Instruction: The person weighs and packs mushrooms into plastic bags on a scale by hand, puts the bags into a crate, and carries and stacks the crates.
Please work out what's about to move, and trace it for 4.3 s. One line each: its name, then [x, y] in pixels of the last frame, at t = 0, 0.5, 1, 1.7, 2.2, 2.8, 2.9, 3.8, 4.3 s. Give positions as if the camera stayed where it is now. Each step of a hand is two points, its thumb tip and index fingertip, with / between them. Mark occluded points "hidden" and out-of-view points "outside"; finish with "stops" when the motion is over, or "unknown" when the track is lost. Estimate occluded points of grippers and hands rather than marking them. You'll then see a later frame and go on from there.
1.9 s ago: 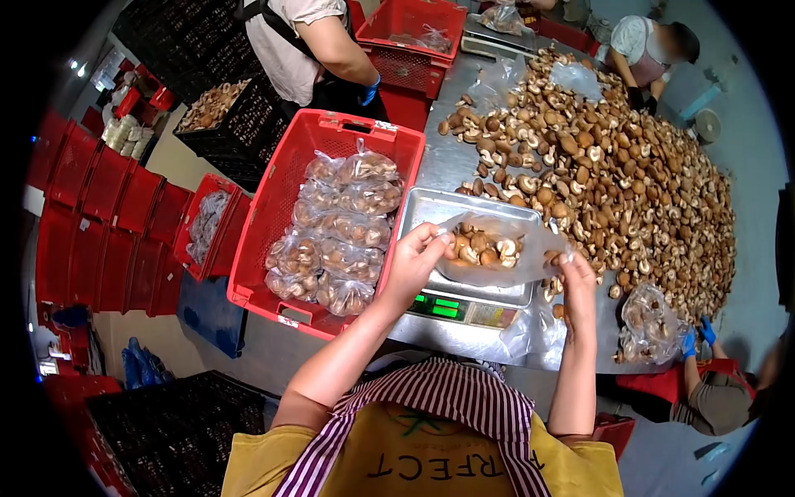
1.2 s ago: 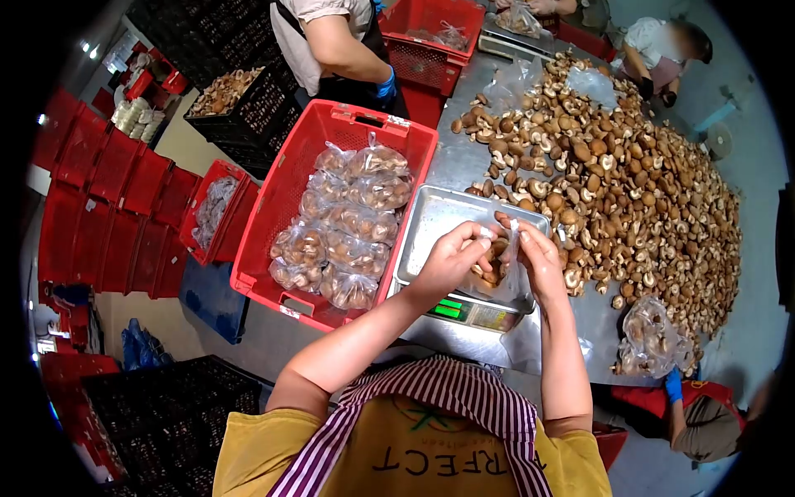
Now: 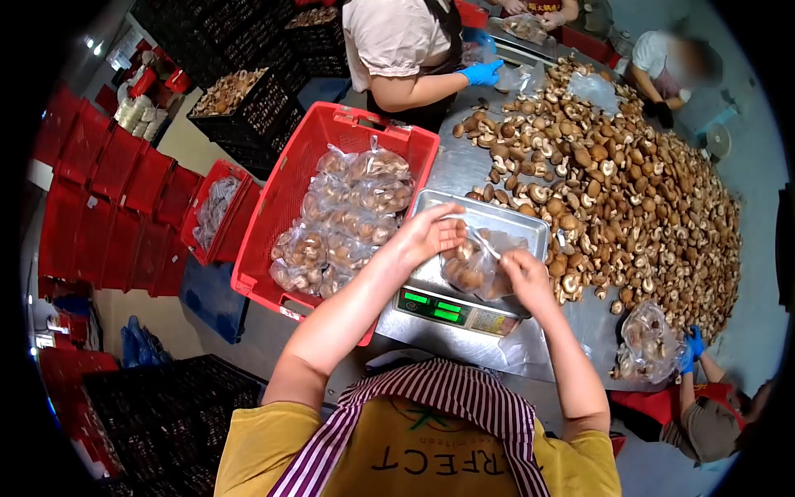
clear plastic bag of mushrooms: [478, 265] [474, 257] [312, 202] [318, 205] [299, 212] stops
clear plastic bag of mushrooms: [647, 335] [647, 335] [647, 335] [652, 332] [566, 258] [479, 268] [479, 268] [476, 276] [484, 282]
left hand: [450, 206]/[462, 210] [451, 264]/[447, 251] [308, 184]/[310, 178] [344, 213]/[349, 206] [478, 254]/[472, 219] [415, 246]/[419, 234] [415, 246]/[419, 241] [449, 240]/[456, 253] [436, 289]/[453, 281]
right hand: [504, 262]/[502, 261] [434, 274]/[433, 266] [611, 286]/[612, 280] [692, 313]/[685, 318] [662, 259]/[653, 256] [601, 292]/[598, 284] [607, 299]/[603, 289] [561, 262]/[557, 263] [555, 305]/[551, 319]

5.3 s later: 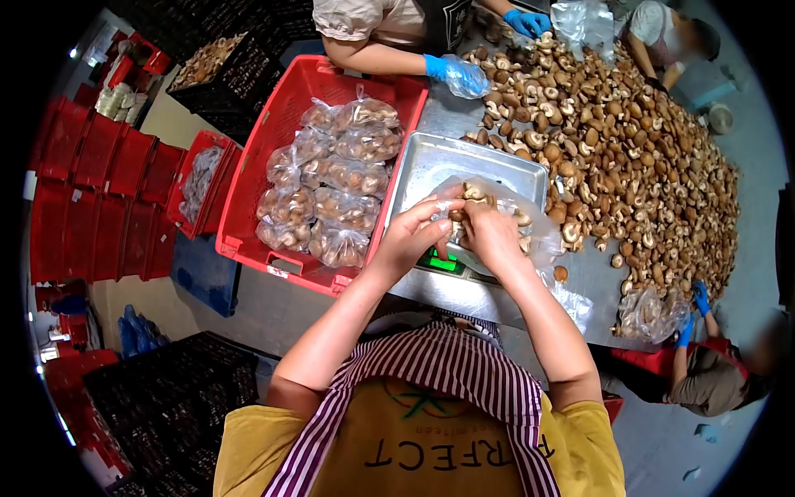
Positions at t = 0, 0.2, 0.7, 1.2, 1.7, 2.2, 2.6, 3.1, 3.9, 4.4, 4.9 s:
clear plastic bag of mushrooms: [494, 226] [482, 221] [475, 219] [481, 216] [484, 214] [480, 211] [485, 208] [484, 208] [482, 215] [497, 217] [500, 211]
brown shiitake mushroom: hidden hidden [465, 216] [491, 209] hidden hidden hidden hidden hidden hidden hidden
pair of shiitake mushrooms: hidden hidden hidden hidden hidden hidden hidden [490, 205] [485, 191] [531, 240] [542, 383]
left hand: [447, 225]/[461, 208] [435, 221]/[449, 202] [437, 212]/[450, 194] [443, 209]/[455, 190] [442, 206]/[457, 190] [438, 200]/[452, 182] [449, 195]/[462, 180] [444, 190]/[457, 174] [445, 190]/[458, 177] [460, 203]/[471, 186] [466, 207]/[466, 189]
right hand: [466, 219]/[467, 211] [473, 209]/[473, 206] [478, 208]/[473, 209] [510, 197]/[487, 199] [464, 214]/[458, 197] [484, 207]/[484, 199] [473, 196]/[472, 190] [496, 203]/[490, 207] [489, 192]/[488, 186] [546, 225]/[525, 207] [548, 369]/[544, 377]

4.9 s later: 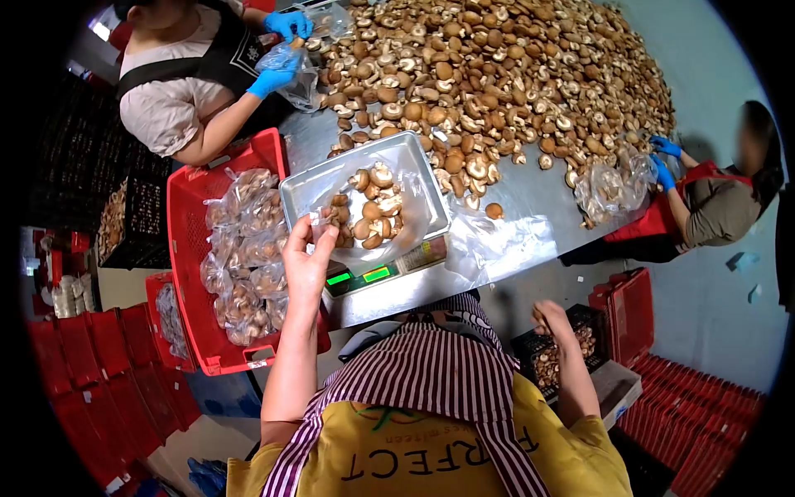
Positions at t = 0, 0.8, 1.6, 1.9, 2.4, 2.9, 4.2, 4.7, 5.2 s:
clear plastic bag of mushrooms: [370, 209] [385, 205] [403, 197] [404, 190] [399, 202] [393, 214] [388, 215] [315, 229] [236, 236]
large brown shiitake mushroom: hidden [455, 167] [341, 207] [341, 207] hidden hidden hidden hidden hidden
left hand: [332, 229]/[324, 213] [327, 228]/[317, 216] [320, 230]/[318, 230] [323, 224]/[319, 223] [313, 207]/[328, 207] [363, 215]/[373, 212] [334, 199]/[330, 176] [235, 218]/[239, 210] [224, 248]/[225, 240]
right hand: [538, 303]/[538, 312] [452, 183]/[458, 179] [399, 177]/[409, 138] [411, 185]/[430, 160] [350, 186]/[336, 185] [357, 188]/[348, 197] [374, 223]/[376, 220] [338, 183]/[328, 173] [491, 180]/[487, 180]

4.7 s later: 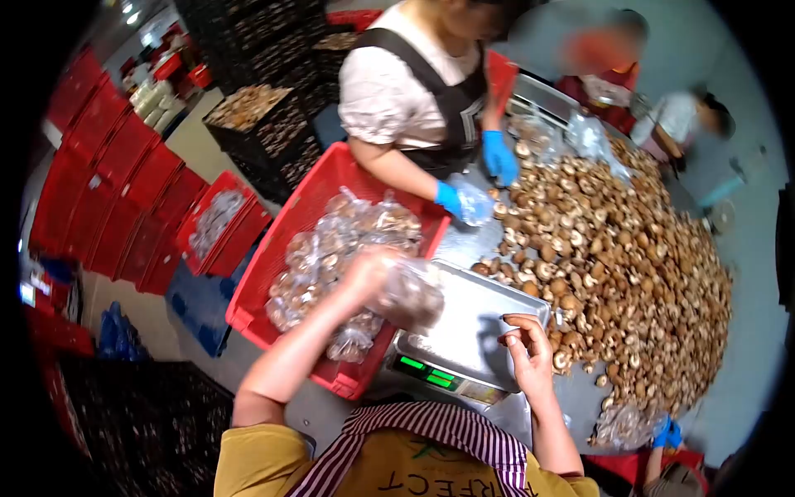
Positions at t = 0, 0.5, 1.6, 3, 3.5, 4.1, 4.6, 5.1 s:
clear plastic bag of mushrooms: [407, 293] [336, 228] [336, 215] stops
clear plastic bag of mushrooms: [626, 426] [626, 426] [633, 425] [498, 346] [497, 334] [498, 345] [505, 350] [493, 344]
left hand: [394, 266]/[400, 262] [336, 249]/[339, 241] [441, 295]/[455, 280] [485, 313]/[455, 262] [484, 310]/[475, 277] [463, 320]/[473, 300] [478, 334]/[484, 300] [469, 332]/[468, 295]
right hand: [511, 338]/[510, 325] [567, 378]/[564, 375] [650, 428]/[651, 424] [536, 355]/[535, 341] [481, 372]/[476, 364] [494, 360]/[490, 352] [498, 330]/[489, 311] [544, 329]/[546, 324]

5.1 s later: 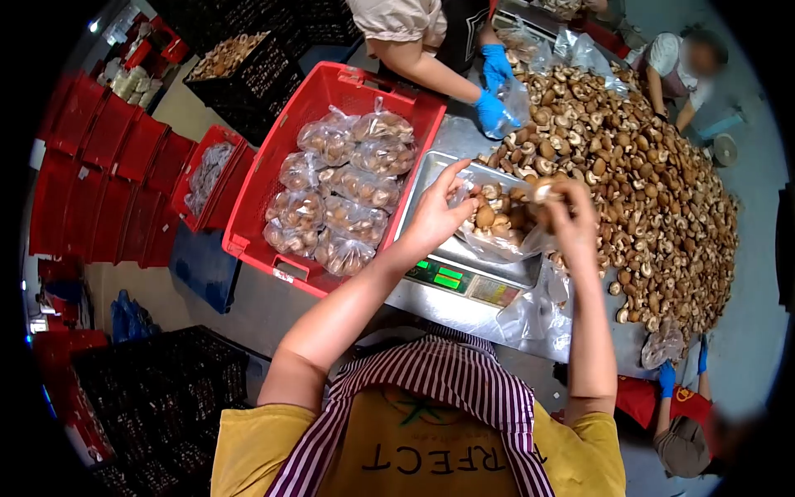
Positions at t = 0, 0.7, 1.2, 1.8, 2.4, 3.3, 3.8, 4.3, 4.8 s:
clear plastic bag of mushrooms: [501, 219] [505, 219] [499, 221] [513, 219] [506, 237] [499, 230] [484, 232] [489, 236] [480, 240]
pale shiitake mushroom: [543, 193] [561, 261] [561, 261] [561, 261] hidden hidden hidden hidden hidden
left hand: [473, 204]/[467, 164] [483, 202]/[469, 158] [474, 211]/[453, 164] [496, 175]/[494, 182] [483, 210]/[496, 194] [467, 226]/[474, 202] [463, 257]/[460, 244] [453, 258]/[451, 250] [430, 282]/[429, 276]
right hand: [553, 197]/[554, 192] [481, 222]/[488, 199] [608, 199]/[631, 175] [593, 207]/[581, 211] [509, 223]/[509, 218] [486, 238]/[487, 229] [512, 258]/[559, 216] [548, 257]/[550, 256] [532, 284]/[533, 286]

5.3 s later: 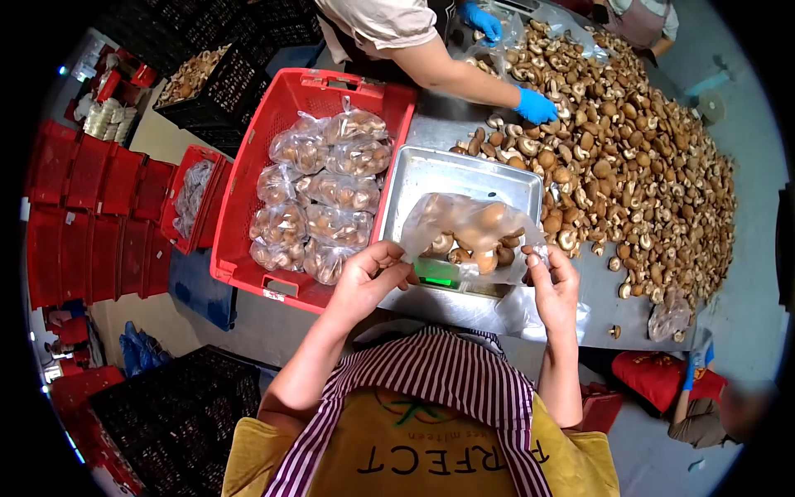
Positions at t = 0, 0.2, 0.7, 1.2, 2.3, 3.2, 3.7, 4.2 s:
clear plastic bag of mushrooms: [470, 234] [471, 234] [459, 243] [448, 240] [449, 238] [477, 254] [458, 244] [448, 239]
left hand: [404, 267]/[407, 263] [408, 253]/[412, 252] [426, 274]/[427, 268] [423, 280]/[418, 282] [458, 266]/[460, 241] [459, 220]/[470, 227] [444, 206]/[443, 202] [479, 223]/[478, 229]
right hand: [531, 259]/[528, 254] [532, 246]/[526, 235] [538, 239]/[542, 225] [451, 278]/[454, 268] [467, 266]/[476, 230] [520, 234]/[506, 222] [496, 226]/[493, 226] [488, 196]/[473, 191]

